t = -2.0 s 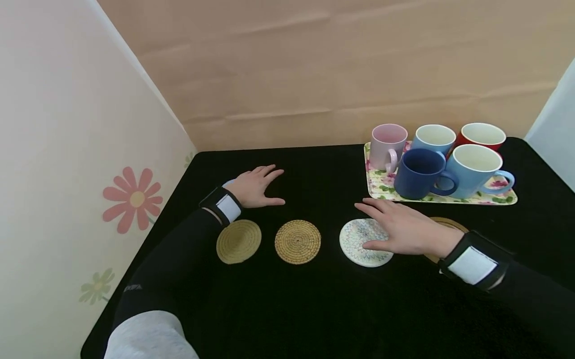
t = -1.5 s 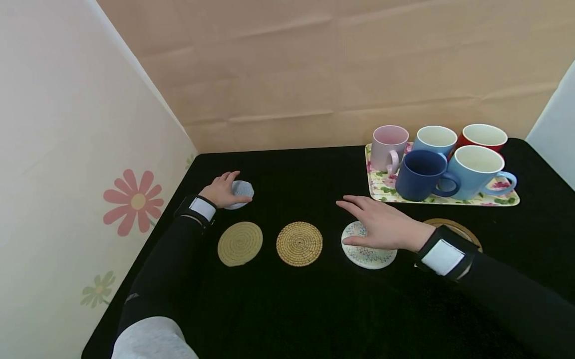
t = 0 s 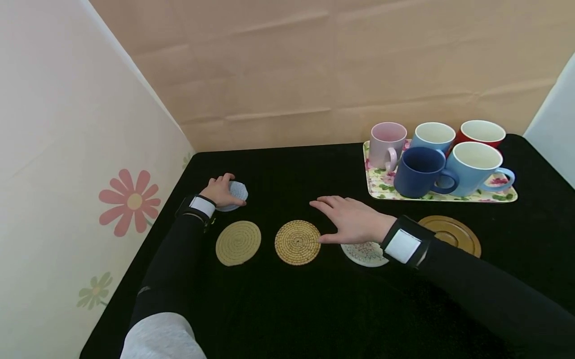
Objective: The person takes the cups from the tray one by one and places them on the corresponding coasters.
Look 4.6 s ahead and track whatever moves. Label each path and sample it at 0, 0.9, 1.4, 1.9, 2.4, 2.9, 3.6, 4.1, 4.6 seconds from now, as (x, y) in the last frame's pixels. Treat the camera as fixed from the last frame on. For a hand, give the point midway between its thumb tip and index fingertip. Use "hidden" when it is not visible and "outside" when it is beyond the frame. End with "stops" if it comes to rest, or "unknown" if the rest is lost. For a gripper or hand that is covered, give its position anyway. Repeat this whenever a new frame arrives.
light blue woven coaster: (231, 195) (215, 211) (208, 221) (198, 231) (192, 238) (187, 241) stops
left hand: (241, 190) (227, 206) (217, 217) (210, 226) (203, 233) (198, 238) (198, 238) (199, 238) (205, 230)

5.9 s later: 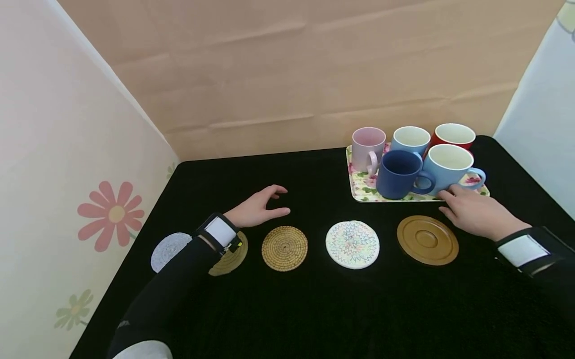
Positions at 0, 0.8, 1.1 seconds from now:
left hand: (291, 200) (347, 163) (372, 160)

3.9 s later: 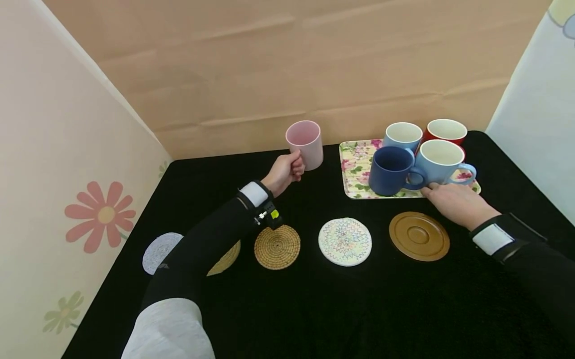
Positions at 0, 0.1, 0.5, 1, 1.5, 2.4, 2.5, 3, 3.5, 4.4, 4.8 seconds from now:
pink mug: (305, 145) (294, 150) (267, 162) (226, 178) (192, 196) (148, 235) (147, 237) (150, 242) stops
left hand: (302, 158) (290, 163) (260, 177) (216, 196) (178, 218) (131, 259) (130, 262) (131, 267) (128, 267) (129, 268) (135, 266)

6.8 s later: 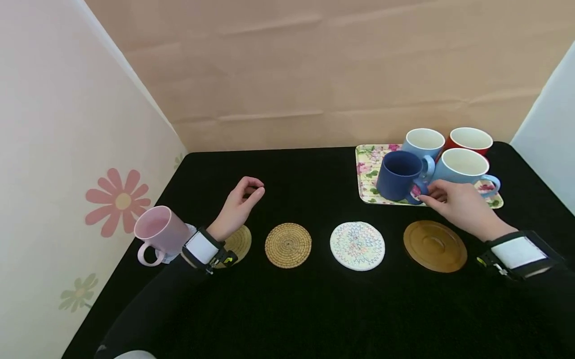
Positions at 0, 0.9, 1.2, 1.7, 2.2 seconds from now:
dark blue mug: (400, 176) (385, 172) stops
left hand: (265, 186) (288, 194) (311, 191) (347, 173) (376, 183)
right hand: (432, 198) (375, 199) (381, 198) (425, 202) (429, 210)

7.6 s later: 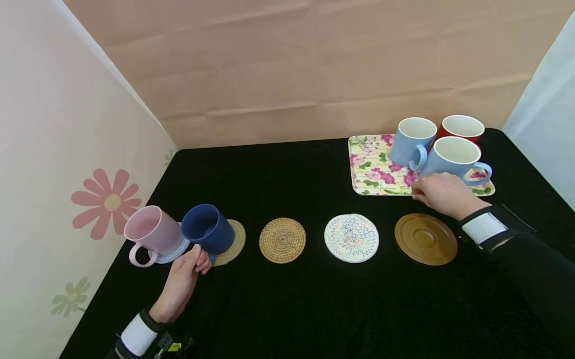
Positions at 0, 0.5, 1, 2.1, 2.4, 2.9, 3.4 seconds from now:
left hand: (200, 258) (201, 256) (205, 255) (234, 218) (299, 211) (354, 203) (363, 203)
right hand: (422, 200) (422, 200) (423, 200) (413, 210) (418, 206) (469, 169) (474, 149)

